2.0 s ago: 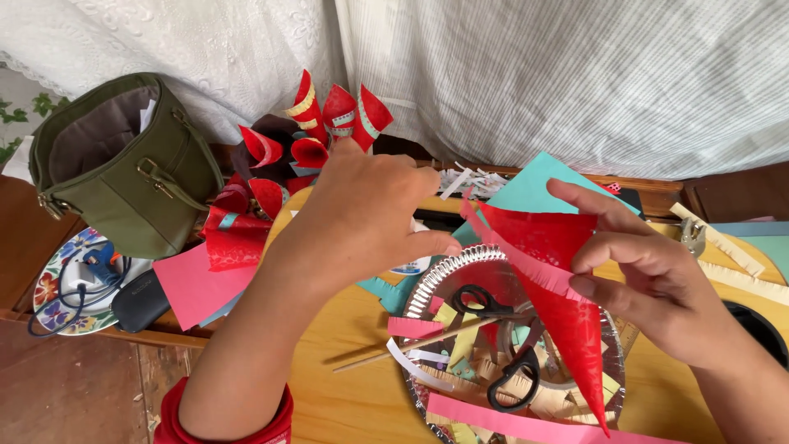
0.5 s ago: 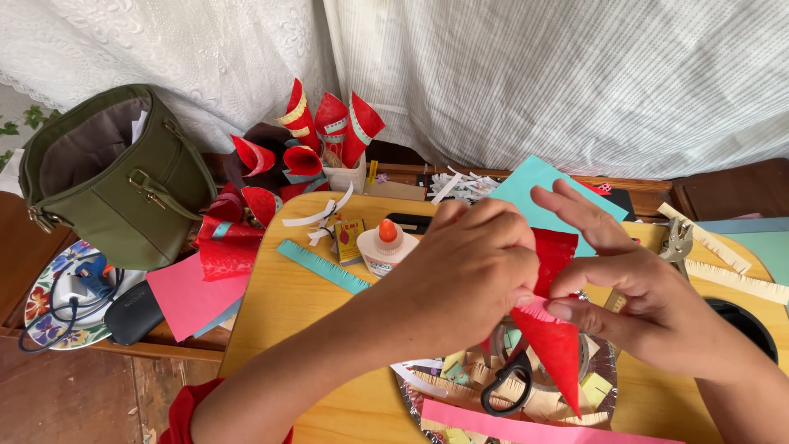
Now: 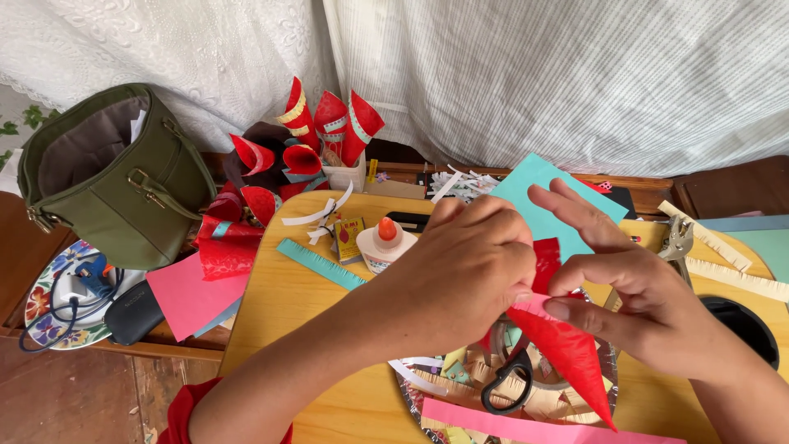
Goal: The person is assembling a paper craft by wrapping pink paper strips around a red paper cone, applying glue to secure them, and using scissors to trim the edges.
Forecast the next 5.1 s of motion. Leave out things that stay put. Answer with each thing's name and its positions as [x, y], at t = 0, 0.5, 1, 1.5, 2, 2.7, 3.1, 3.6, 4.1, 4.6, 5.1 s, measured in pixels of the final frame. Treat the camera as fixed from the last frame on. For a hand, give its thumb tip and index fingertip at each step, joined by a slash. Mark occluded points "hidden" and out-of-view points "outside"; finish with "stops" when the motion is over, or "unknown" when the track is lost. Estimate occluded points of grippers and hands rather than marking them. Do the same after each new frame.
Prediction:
red paper cone: [561, 335] [558, 341] [568, 341] [568, 337] [567, 335] [566, 332] [557, 328] [565, 316] [566, 306] [567, 316] [570, 304]
pink fringed paper strip: [534, 305] [533, 298] [536, 295] [536, 292] [539, 289] [538, 291] [523, 293] [534, 267] [561, 269] [540, 267] [578, 299]
left hand: [509, 275]/[499, 293] [511, 275]/[498, 295] [517, 286]/[492, 299] [514, 281]/[491, 297] [512, 278]/[494, 294] [511, 282]/[489, 294] [518, 297]/[499, 295] [517, 281]/[513, 278] [525, 233]/[530, 231] [531, 254]/[505, 257] [547, 265]/[533, 278]
right hand: [552, 309]/[552, 321] [542, 310]/[524, 303] [551, 306]/[558, 316] [547, 326]/[544, 239] [551, 331]/[537, 276] [559, 319]/[545, 281] [550, 298]/[551, 307] [548, 280]/[549, 278] [588, 274]/[584, 283] [560, 285]/[567, 280] [584, 276]/[579, 257]

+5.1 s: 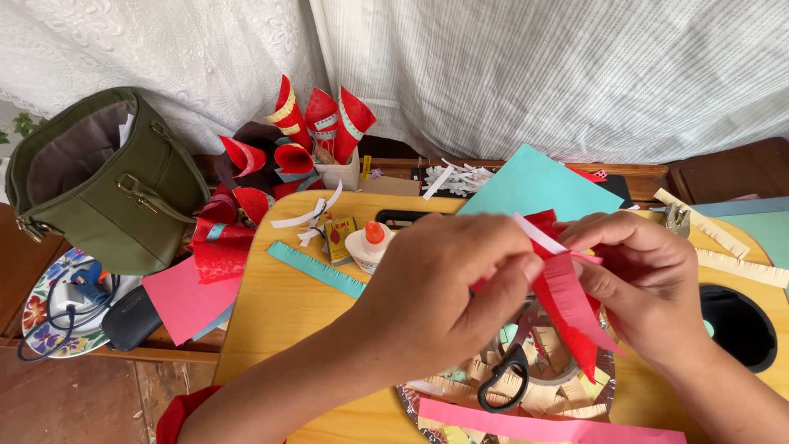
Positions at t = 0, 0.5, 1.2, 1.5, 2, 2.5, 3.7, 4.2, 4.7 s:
red paper cone: [561, 298] [545, 322] [549, 336] [552, 334] [554, 326] [554, 323] [553, 279] [534, 251] [562, 316]
pink fringed paper strip: [570, 294] [591, 322] [564, 324] [563, 322] [548, 324] [540, 321] [596, 274] [608, 329] [543, 268]
left hand: [534, 261]/[521, 274] [555, 273]/[537, 268] [527, 258]/[515, 297] [521, 252]/[515, 288] [525, 255]/[508, 297] [524, 254]/[502, 295] [464, 324]/[442, 334] [596, 321]/[581, 303] [516, 256]/[514, 245]
right hand: [577, 269]/[571, 250] [561, 282]/[559, 267] [561, 287]/[556, 276] [557, 282]/[556, 281] [551, 288]/[553, 279] [546, 288]/[546, 278] [599, 248]/[587, 233] [580, 275]/[571, 260] [573, 281]/[563, 260]

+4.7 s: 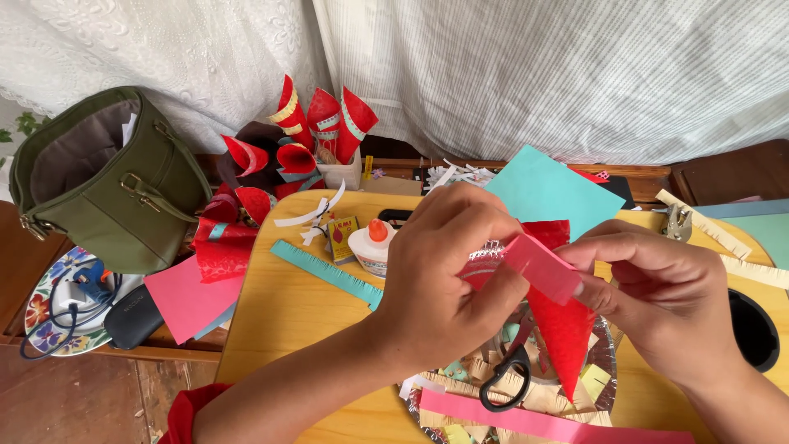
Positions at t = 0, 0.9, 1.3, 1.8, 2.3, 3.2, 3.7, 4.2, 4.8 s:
red paper cone: [561, 314] [562, 305] [558, 308] [553, 309] [552, 323] [554, 325] [553, 321] [560, 331] [556, 331]
pink fringed paper strip: [542, 268] [535, 254] [533, 257] [526, 252] [511, 250] [515, 247] [542, 265] [539, 270] [536, 277]
left hand: [516, 254]/[514, 244] [516, 236]/[515, 233] [514, 241]/[506, 242] [512, 240]/[482, 230] [523, 261]/[504, 231] [536, 258]/[521, 240] [529, 250]/[525, 260] [532, 249]/[520, 265] [538, 255]/[527, 268]
right hand: [573, 281]/[563, 260] [570, 284]/[562, 260] [569, 288]/[561, 262] [568, 290]/[557, 262] [561, 284]/[569, 307] [552, 286]/[552, 281] [581, 250]/[547, 289] [561, 272]/[553, 288] [556, 270]/[557, 292]

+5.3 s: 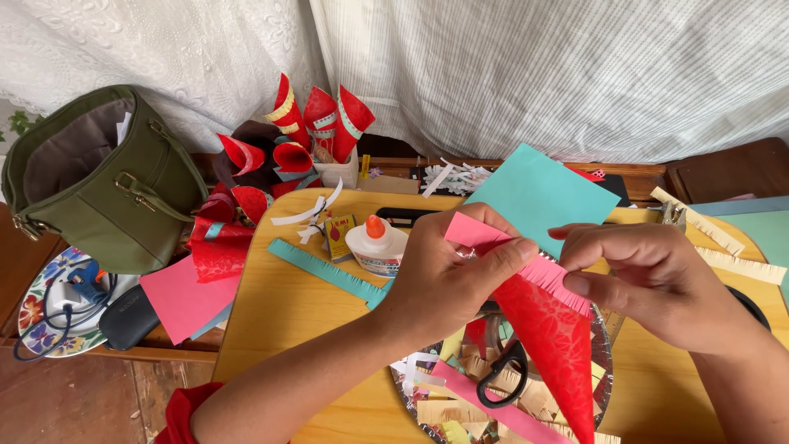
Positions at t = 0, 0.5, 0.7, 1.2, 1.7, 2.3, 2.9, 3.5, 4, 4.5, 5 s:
red paper cone: [551, 331] [549, 332] [549, 332] [555, 328] [569, 326] [563, 324] [555, 323] [609, 238] [585, 262] [581, 279] [591, 263]
pink fringed paper strip: [539, 268] [539, 272] [539, 272] [533, 257] [542, 252] [563, 246] [576, 246] [706, 197] [667, 268] [582, 234] [577, 298]
left hand: [531, 246]/[517, 262] [531, 250]/[526, 269] [534, 249]/[520, 267] [520, 225]/[474, 271] [537, 244]/[508, 264] [531, 254]/[530, 259] [524, 248]/[526, 225] [488, 318]/[480, 317] [496, 380]/[488, 323] [595, 351]/[587, 261] [557, 297]/[566, 280]
right hand: [574, 284]/[572, 290] [568, 278]/[558, 280] [567, 273]/[562, 285] [558, 265]/[553, 282] [563, 252]/[560, 272] [559, 253]/[548, 266] [569, 249]/[548, 253] [715, 180]/[699, 177] [690, 244]/[683, 222] [606, 260]/[620, 245] outside/[780, 211]

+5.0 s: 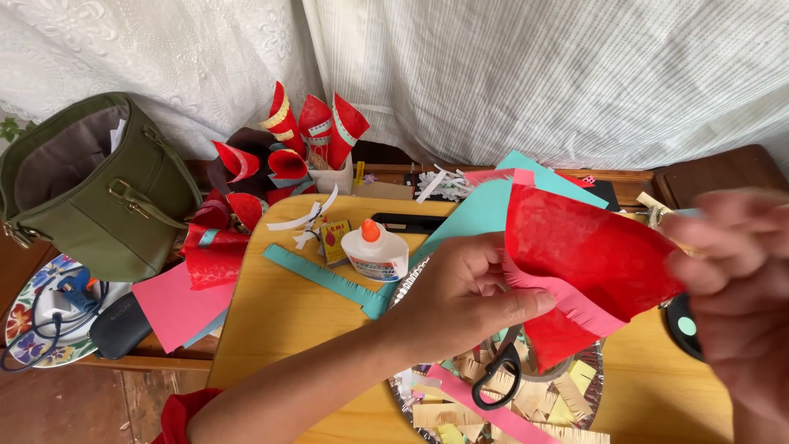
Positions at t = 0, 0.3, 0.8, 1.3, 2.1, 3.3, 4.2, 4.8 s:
red paper cone: [582, 265] [594, 270] [564, 274] [571, 279] [703, 269] [616, 301] [607, 318] [606, 321]
pink fringed paper strip: [570, 300] [572, 307] [567, 308] [569, 313] [696, 182] [560, 227] [541, 255] [538, 257]
black-handled scissors: [503, 360] [503, 360] [503, 360] [509, 350] [509, 325] [463, 290] [478, 295] [478, 296]
left hand: [550, 299]/[559, 282] [549, 300]/[557, 276] [549, 290]/[552, 284] [498, 385]/[489, 322] [468, 349]/[477, 326] [403, 328]/[400, 298] [420, 332]/[435, 280] [422, 333]/[429, 291]
right hand: outside/[760, 215] [757, 173]/[666, 153] [579, 230]/[520, 236] [575, 221]/[539, 206] [691, 227]/[719, 192] [583, 273]/[598, 232] [575, 294]/[570, 252] [575, 294]/[567, 255]

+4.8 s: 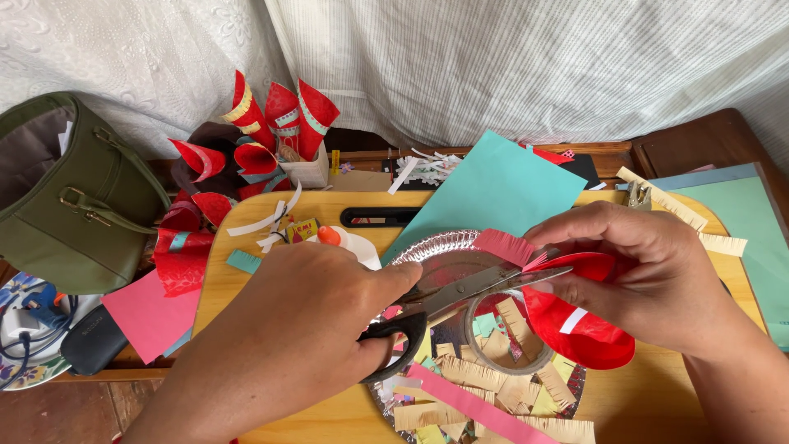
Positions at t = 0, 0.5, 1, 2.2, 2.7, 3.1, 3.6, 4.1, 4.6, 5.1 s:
red paper cone: [579, 312] [579, 312] [579, 313] [580, 313] [583, 312] [586, 314] [592, 316] [601, 317] [609, 303] [619, 335]
pink fringed paper strip: [508, 248] [508, 248] [507, 247] [509, 245] [507, 252] [505, 245] [497, 243] [495, 247] [501, 248] [489, 250]
left hand: [390, 337]/[395, 291] [392, 334]/[405, 282] [391, 334]/[405, 278] [391, 329]/[408, 266] [390, 340]/[399, 275] [397, 340]/[402, 269] [394, 339]/[412, 257] [397, 328]/[416, 228] [402, 344]/[405, 258] [399, 347]/[406, 258]
right hand: [548, 284]/[537, 244] [546, 286]/[536, 243] [545, 285]/[535, 242] [546, 283]/[537, 244] [545, 283]/[535, 246] [549, 284]/[541, 279] [546, 285]/[526, 269] [556, 285]/[526, 248] [579, 275]/[560, 199] [596, 293]/[548, 301]

